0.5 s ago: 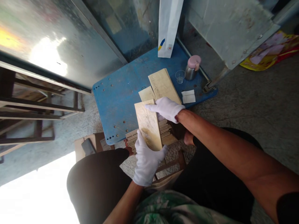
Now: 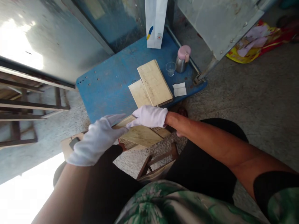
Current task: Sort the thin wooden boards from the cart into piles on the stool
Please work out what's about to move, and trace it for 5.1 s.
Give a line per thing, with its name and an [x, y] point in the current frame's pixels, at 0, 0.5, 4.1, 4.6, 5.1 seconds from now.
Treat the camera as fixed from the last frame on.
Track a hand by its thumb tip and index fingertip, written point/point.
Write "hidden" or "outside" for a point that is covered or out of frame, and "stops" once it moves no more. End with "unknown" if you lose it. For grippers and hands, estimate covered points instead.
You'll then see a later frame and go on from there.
thin pale wooden board: [139, 133] [146, 134] hidden hidden hidden
right hand: [127, 127]/[136, 124] [126, 126]/[139, 125] [136, 87]/[143, 94] stops

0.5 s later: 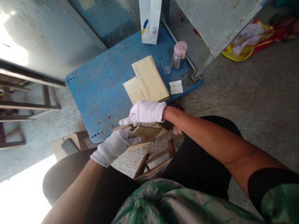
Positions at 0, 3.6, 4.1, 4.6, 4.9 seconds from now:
right hand: [120, 127]/[134, 125] [130, 85]/[138, 92] stops

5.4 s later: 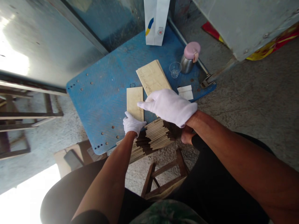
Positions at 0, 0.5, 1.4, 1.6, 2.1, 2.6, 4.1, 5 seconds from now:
thin pale wooden board: [138, 104] [139, 104] [136, 103] [134, 104] [125, 106] [124, 104] hidden hidden
right hand: [138, 105]/[148, 110] [135, 118]/[145, 121] [149, 140]/[155, 137] [144, 136]/[150, 124] [137, 131]/[149, 119] [135, 131]/[148, 118] [135, 133]/[146, 120] [149, 167]/[151, 148]

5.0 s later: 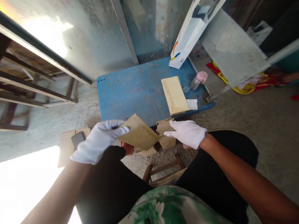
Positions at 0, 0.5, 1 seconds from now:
thin pale wooden board: [139, 133] [169, 148] [172, 143]
left hand: [131, 129]/[128, 127] [165, 148]/[165, 144] [170, 147]/[170, 145]
right hand: [168, 138]/[169, 130] [177, 143]/[183, 137] [171, 133]/[178, 129]

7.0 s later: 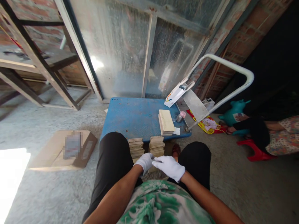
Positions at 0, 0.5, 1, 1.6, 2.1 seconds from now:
left hand: [154, 164]/[154, 162] [150, 169]/[149, 170] [161, 146]/[161, 146] [169, 128]/[166, 131] [169, 127]/[168, 131]
right hand: [153, 163]/[153, 162] [162, 156]/[164, 157] [174, 126]/[175, 129] stops

